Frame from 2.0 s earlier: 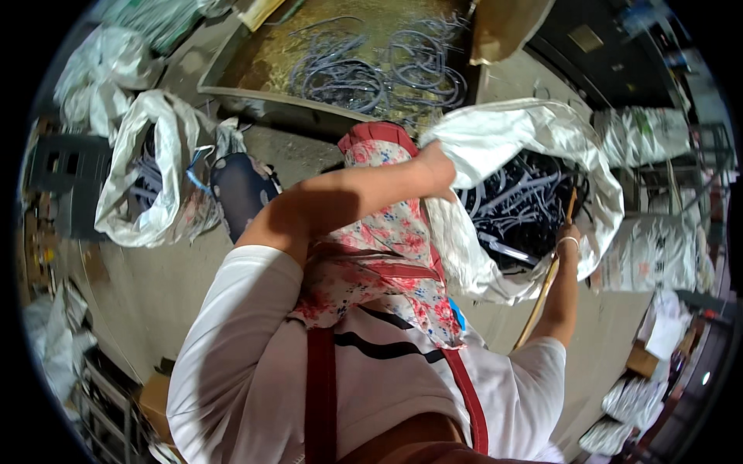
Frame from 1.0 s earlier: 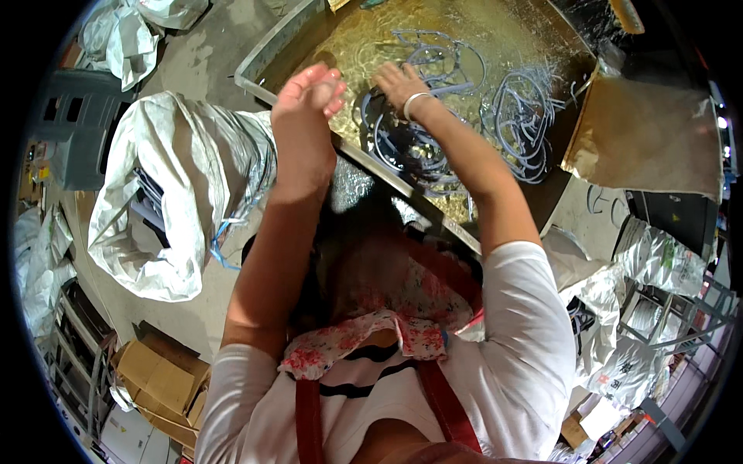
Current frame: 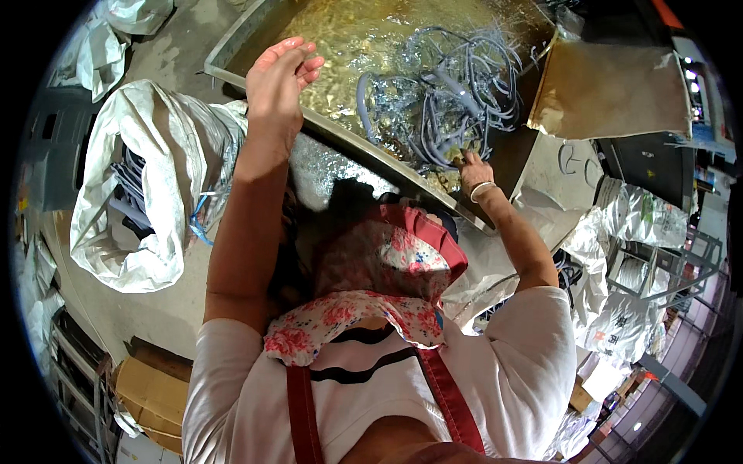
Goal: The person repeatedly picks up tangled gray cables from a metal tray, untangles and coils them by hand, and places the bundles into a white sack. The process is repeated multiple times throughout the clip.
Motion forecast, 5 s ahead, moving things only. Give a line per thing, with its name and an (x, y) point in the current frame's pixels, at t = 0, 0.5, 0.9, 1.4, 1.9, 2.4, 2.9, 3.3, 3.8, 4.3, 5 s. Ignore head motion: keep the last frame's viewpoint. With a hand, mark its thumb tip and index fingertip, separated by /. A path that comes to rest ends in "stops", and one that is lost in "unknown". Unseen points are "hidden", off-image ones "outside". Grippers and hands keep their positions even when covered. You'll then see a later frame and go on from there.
bundle of curved gray cables: hidden hidden (468, 91) (467, 148) (348, 62) (320, 41) (274, 61) (342, 72) (300, 27) (374, 46) (372, 63)
left hand: (298, 48)/(301, 42) (318, 53)/(325, 48) (404, 97)/(400, 88) (433, 146)/(442, 131) (365, 50)/(366, 53) (346, 33)/(341, 41) (298, 31)/(303, 31) (364, 47)/(372, 49) (339, 14)/(342, 13) (395, 65)/(387, 60) (413, 80)/(401, 80)
right hand: (467, 174)/(458, 160) (443, 121)/(457, 112) (504, 117)/(518, 120) (491, 111)/(483, 127) (455, 78)/(450, 89) (426, 43)/(417, 50) (404, 77)/(408, 76) (377, 71)/(389, 60) (519, 76)/(523, 81) (481, 57)/(490, 42) (478, 135)/(488, 132)

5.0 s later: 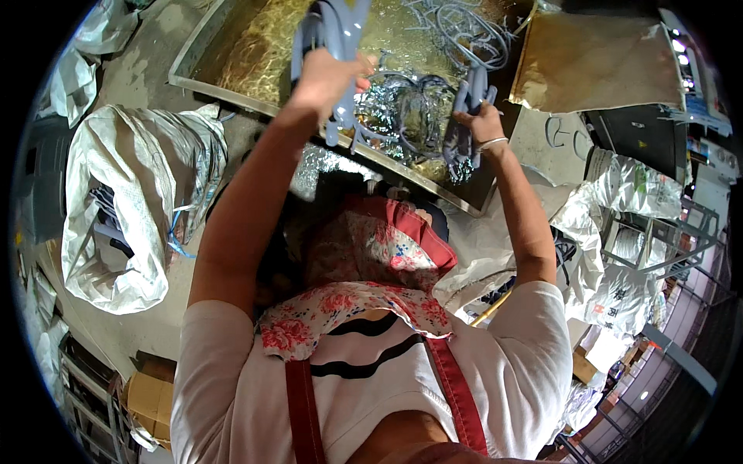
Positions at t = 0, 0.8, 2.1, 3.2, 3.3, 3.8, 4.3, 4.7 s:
bundle of curved gray cables: (331, 52) (350, 75) (295, 70) (360, 35) (359, 36) (364, 32) (258, 36) (328, 37)
left hand: (375, 65)/(364, 66) (362, 74)/(359, 78) (295, 41)/(292, 40) (361, 68)/(348, 43) (359, 66)/(346, 42) (340, 62)/(338, 44) (287, 16)/(279, 21) (345, 54)/(340, 39)
right hand: (454, 114)/(465, 110) (405, 76)/(410, 50) (391, 87)/(390, 100) (424, 27)/(433, 18) (425, 24)/(433, 16) (371, 84)/(363, 70) (451, 62)/(449, 53) (470, 55)/(456, 43)

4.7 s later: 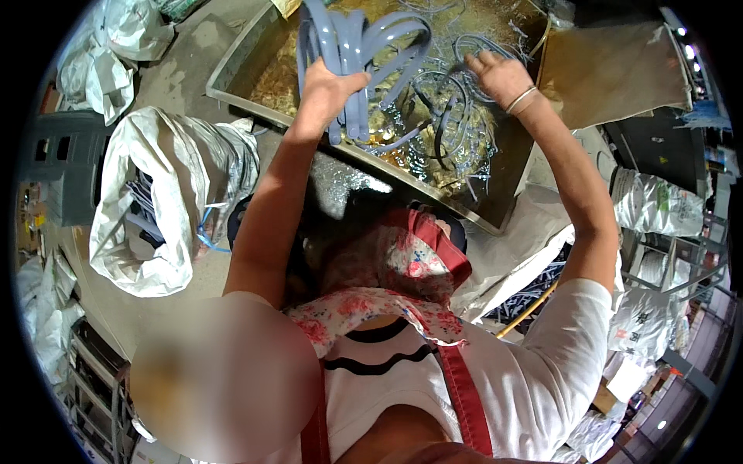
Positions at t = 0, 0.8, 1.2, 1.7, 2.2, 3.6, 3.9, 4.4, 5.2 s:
bundle of curved gray cables: (354, 58) (354, 61) (312, 50) (335, 59) (320, 59) (339, 71) (343, 77) (336, 91) (313, 100)
left hand: (369, 74)/(364, 60) (326, 32)/(331, 36) (317, 31)/(316, 33) (297, 29)/(303, 34) (278, 39)/(286, 38) (362, 97)/(366, 79) (360, 103)/(368, 82) (271, 41)/(323, 50) (322, 67)/(355, 56)
right hand: (486, 76)/(473, 65) (356, 127)/(359, 93) (435, 81)/(437, 77) (392, 114)/(407, 108) (612, 184)/(626, 186) (423, 3)/(398, 34) (398, 28)/(387, 36) (363, 168)/(367, 144) (389, 126)/(389, 125)

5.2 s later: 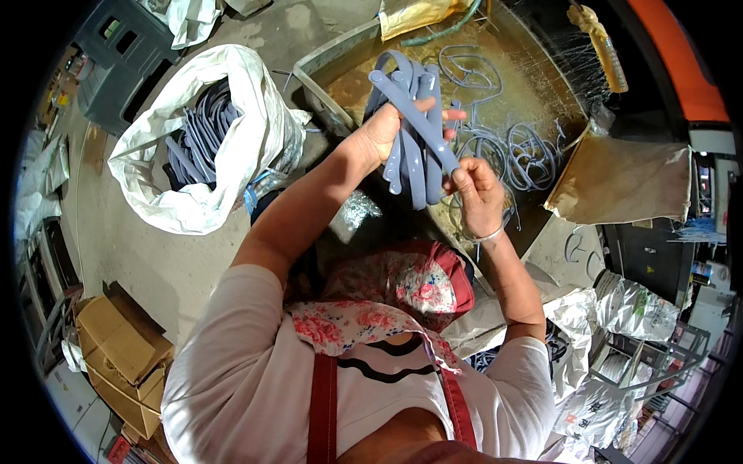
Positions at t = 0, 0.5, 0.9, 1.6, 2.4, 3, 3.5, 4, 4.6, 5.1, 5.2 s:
white woven sack with blue tie: (203, 139) (203, 139) (203, 139) (206, 143) (210, 127) (225, 141) stops
bundle of curved gray cables: (409, 125) (410, 120) (370, 230) (212, 140) hidden hidden hidden hidden hidden hidden hidden
bundle of curved gray cables: hidden hidden hidden hidden hidden hidden (504, 181) (472, 131) (430, 86) (459, 117) (436, 94)
left hand: (430, 103)/(452, 106) (441, 113)/(455, 117) (385, 213)/(480, 192) (262, 87)/(270, 94) (246, 87)/(258, 90) (194, 122)/(228, 98) (486, 188)/(485, 170) (459, 125)/(451, 138) (444, 77)/(437, 94) (456, 125)/(448, 123) (441, 102)/(435, 103)
right hand: (460, 171)/(457, 171) (473, 172)/(478, 156) (464, 174)/(448, 112) (257, 132)/(262, 116) (265, 148)/(276, 115) (465, 220)/(473, 221) (519, 194)/(523, 186) (480, 228)/(489, 198) (501, 190)/(509, 198) (499, 122)/(497, 117) (502, 133)/(505, 137)

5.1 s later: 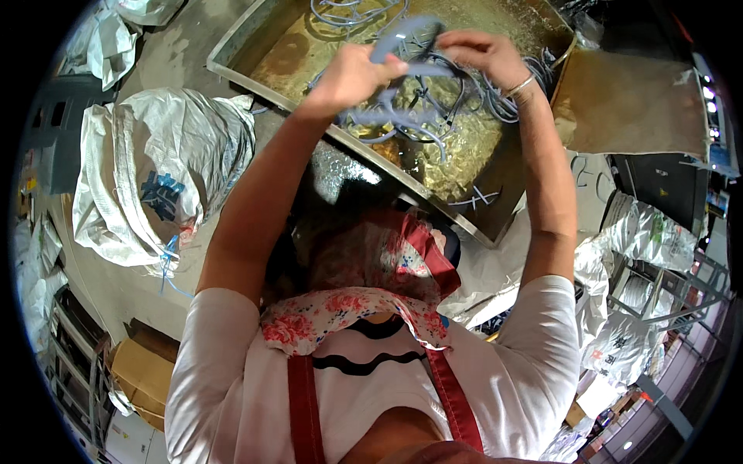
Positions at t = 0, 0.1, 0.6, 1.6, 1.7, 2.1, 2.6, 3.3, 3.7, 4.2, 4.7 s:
bundle of curved gray cables: (401, 56) (363, 37) (339, 57) (370, 22) (409, 34) (345, 36) (394, 67) (289, 29) (369, 18) (237, 28) (343, 28)
left hand: (398, 67)/(390, 66) (370, 46)/(366, 47) (382, 49)/(380, 53) (411, 66)/(418, 50) (409, 74)/(412, 62) (364, 36)/(364, 32) (408, 73)/(405, 69) (311, 7)/(310, 10) (366, 41)/(355, 26) (255, 6)/(251, 6) (351, 39)/(356, 28)
right hand: (458, 50)/(454, 44) (470, 60)/(476, 64) (434, 96)/(447, 93) (493, 100)/(506, 110) (467, 79)/(476, 81) (424, 82)/(438, 84) (428, 58)/(423, 56) (447, 120)/(436, 103) (456, 26)/(468, 12) (372, 117)/(373, 114) (457, 40)/(460, 39)

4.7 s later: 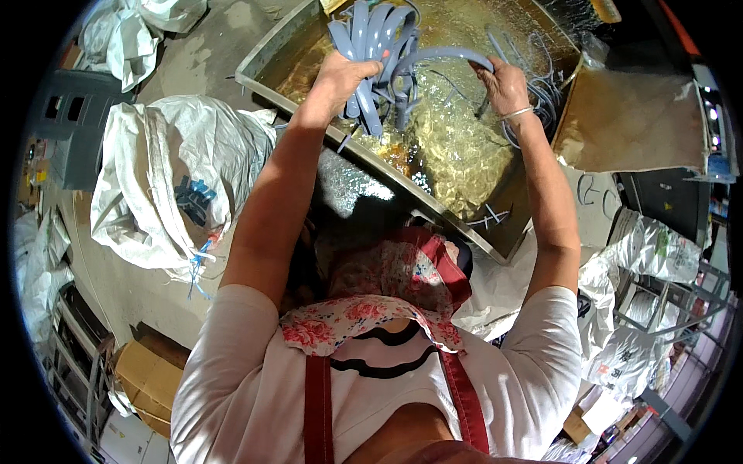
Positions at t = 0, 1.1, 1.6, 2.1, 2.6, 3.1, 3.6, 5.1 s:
bundle of curved gray cables: (371, 52) (354, 48) (396, 56) (380, 43) (397, 56) (358, 50) (402, 68) (446, 100)
left hand: (379, 64)/(383, 53) (371, 46)/(365, 40) (375, 34)/(378, 38) (336, 22)/(344, 27) (336, 25)/(347, 36) (353, 29)/(353, 31) (374, 39)/(378, 43) (429, 156)/(431, 131)
right hand: (475, 67)/(478, 66) (522, 86)/(520, 73) (394, 116)/(405, 69) (427, 98)/(439, 92) (450, 122)/(450, 112) (541, 208)/(539, 194) (572, 439)/(567, 427) (497, 81)/(480, 77)

